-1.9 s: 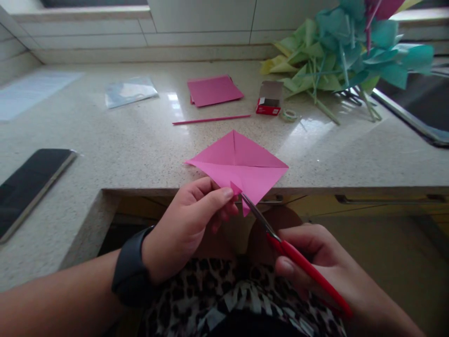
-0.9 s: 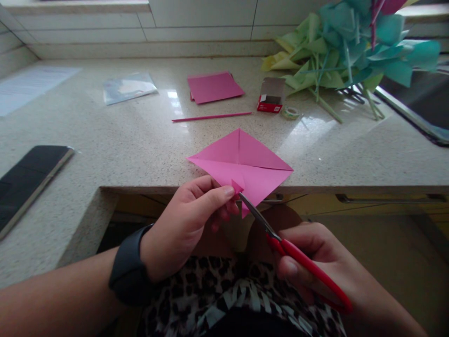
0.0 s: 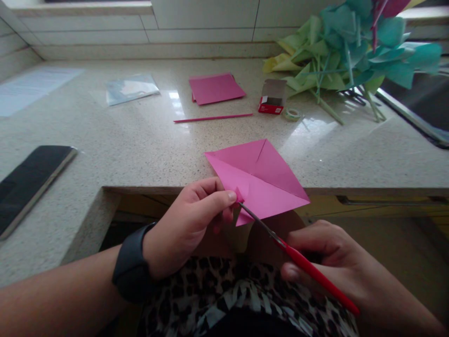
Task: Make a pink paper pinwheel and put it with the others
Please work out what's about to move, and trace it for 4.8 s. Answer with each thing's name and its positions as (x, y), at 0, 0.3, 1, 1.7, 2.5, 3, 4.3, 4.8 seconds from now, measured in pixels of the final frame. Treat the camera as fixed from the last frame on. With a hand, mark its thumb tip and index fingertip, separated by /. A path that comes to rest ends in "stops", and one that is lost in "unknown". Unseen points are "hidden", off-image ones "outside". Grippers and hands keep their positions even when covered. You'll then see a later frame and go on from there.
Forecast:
pink paper square with diagonal cuts: (253, 175) (250, 173) (251, 174) (252, 173) (251, 169) (240, 167) (249, 168) (254, 168)
red-handled scissors: (288, 249) (287, 254) (287, 251) (292, 254) (284, 201) (280, 200) (289, 196) (282, 196)
left hand: (241, 192)/(233, 210) (242, 191)/(235, 208) (245, 193)/(232, 216) (245, 193)/(233, 215) (249, 195)/(241, 214) (251, 199)/(240, 218) (259, 209)/(250, 215) (262, 212)/(257, 217)
right hand: (275, 275)/(313, 288) (274, 284)/(314, 295) (276, 284)/(296, 285) (283, 277)/(300, 283) (252, 211)/(254, 215) (251, 213)/(252, 221) (257, 210)/(263, 227) (250, 215)/(257, 224)

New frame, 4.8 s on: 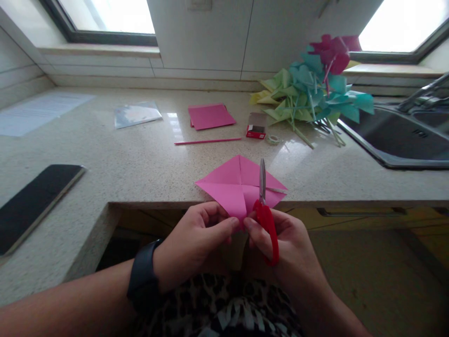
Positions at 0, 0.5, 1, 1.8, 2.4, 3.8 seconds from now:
red-handled scissors: (263, 208) (260, 211) (261, 211) (277, 246) (272, 251) (275, 252)
left hand: (247, 221)/(245, 226) (246, 219)/(242, 224) (240, 222)/(236, 228) (230, 202)/(228, 212) (228, 204)/(228, 214) (231, 209)/(232, 219)
right hand: (239, 224)/(245, 232) (236, 229)/(239, 232) (236, 225)/(240, 231) (264, 265)/(268, 268) (264, 263)/(262, 260) (274, 265)/(271, 280)

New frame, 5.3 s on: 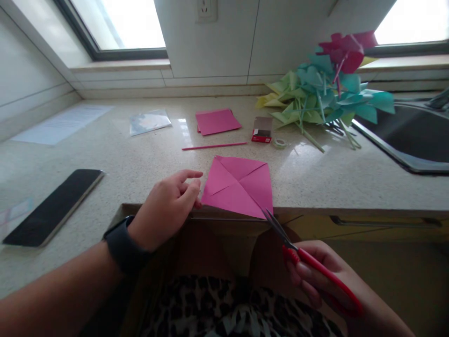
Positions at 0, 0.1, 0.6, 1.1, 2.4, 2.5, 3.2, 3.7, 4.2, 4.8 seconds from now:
pink paper square with diagonal cuts: (237, 183) (237, 182) (239, 184) (244, 181) (245, 187) stops
red-handled scissors: (297, 252) (297, 250) (310, 244) (304, 255) (269, 213) (270, 213) (266, 214) stops
left hand: (201, 182)/(204, 180) (202, 188)/(206, 179) (246, 249)/(263, 216) (241, 227)/(239, 212) (241, 228)/(237, 228) (242, 231)/(238, 230) (255, 238)/(247, 230) (250, 230)/(246, 233) stops
right hand: (293, 265)/(284, 274) (295, 262)/(283, 259) (308, 258)/(304, 277) (299, 272)/(293, 284) (254, 218)/(255, 241) (255, 219)/(255, 239) (249, 220)/(250, 235) (248, 219)/(248, 238) (242, 228)/(248, 239) (244, 222)/(246, 237)

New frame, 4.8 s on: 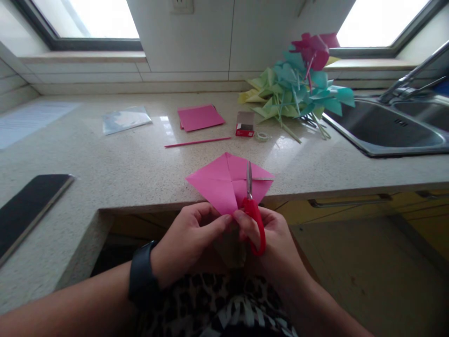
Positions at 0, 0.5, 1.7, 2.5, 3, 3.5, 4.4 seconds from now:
red-handled scissors: (251, 205) (270, 253) (264, 254) stops
right hand: (232, 213)/(234, 227) (257, 264)/(268, 275) (248, 269)/(271, 283) (248, 273)/(277, 285) stops

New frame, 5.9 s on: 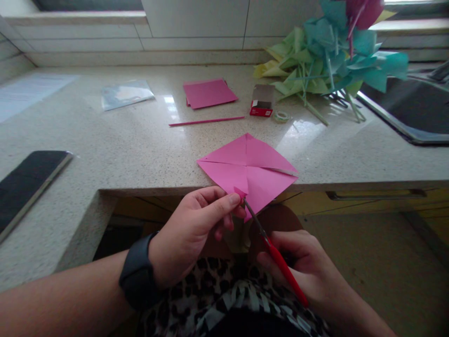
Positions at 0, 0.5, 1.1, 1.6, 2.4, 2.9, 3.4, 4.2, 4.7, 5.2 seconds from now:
pink paper square with diagonal cuts: (246, 167) (244, 163) (243, 163) (237, 163) (236, 163) (241, 169) (242, 169) (243, 167) stops
red-handled scissors: (272, 248) (271, 245) (270, 243) (267, 242) (274, 250) (276, 254) (276, 254) (282, 250) (281, 241) (281, 230)
left hand: (245, 193)/(242, 211) (245, 193)/(244, 207) (244, 193)/(242, 207) (243, 191)/(243, 205) (240, 193)/(236, 203) (240, 199)/(235, 210) (241, 198)/(234, 211) (233, 188)/(232, 205) (246, 200)/(242, 202) (250, 207)/(248, 194)
right hand: (253, 258)/(273, 274) (255, 254)/(274, 272) (254, 252)/(275, 272) (252, 252)/(277, 272) (258, 264)/(282, 284) (263, 274)/(284, 292) (261, 273)/(289, 292) (265, 262)/(292, 282) (262, 252)/(282, 269) (265, 238)/(279, 259)

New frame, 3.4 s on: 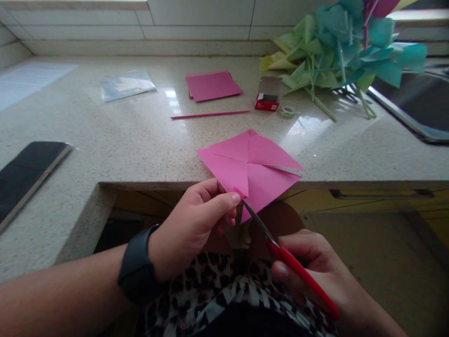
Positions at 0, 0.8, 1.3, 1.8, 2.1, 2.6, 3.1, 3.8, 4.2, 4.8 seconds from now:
pink paper square with diagonal cuts: (248, 164) (249, 162) (250, 161) (249, 159) (243, 154) (230, 153) (229, 149) (241, 153) (247, 156) (250, 159)
red-handled scissors: (281, 252) (287, 248) (286, 238) (286, 228) (289, 224) (290, 229) (290, 228) (296, 214) (281, 187) (274, 186)
left hand: (246, 194)/(239, 208) (238, 184)/(236, 202) (251, 197)/(247, 198) (256, 203)/(253, 190) (224, 188)/(236, 180) (193, 158)/(202, 147) (220, 188)/(236, 165) (242, 193)/(248, 186) (245, 197)/(245, 192) (247, 202)/(248, 198)
right hand: (266, 271)/(293, 290) (270, 260)/(296, 281) (266, 250)/(286, 267) (269, 236)/(282, 257) (273, 229)/(284, 252) (275, 235)/(286, 255) (275, 234)/(286, 253) (272, 220)/(281, 240) (256, 200)/(256, 208) (250, 204)/(248, 205)

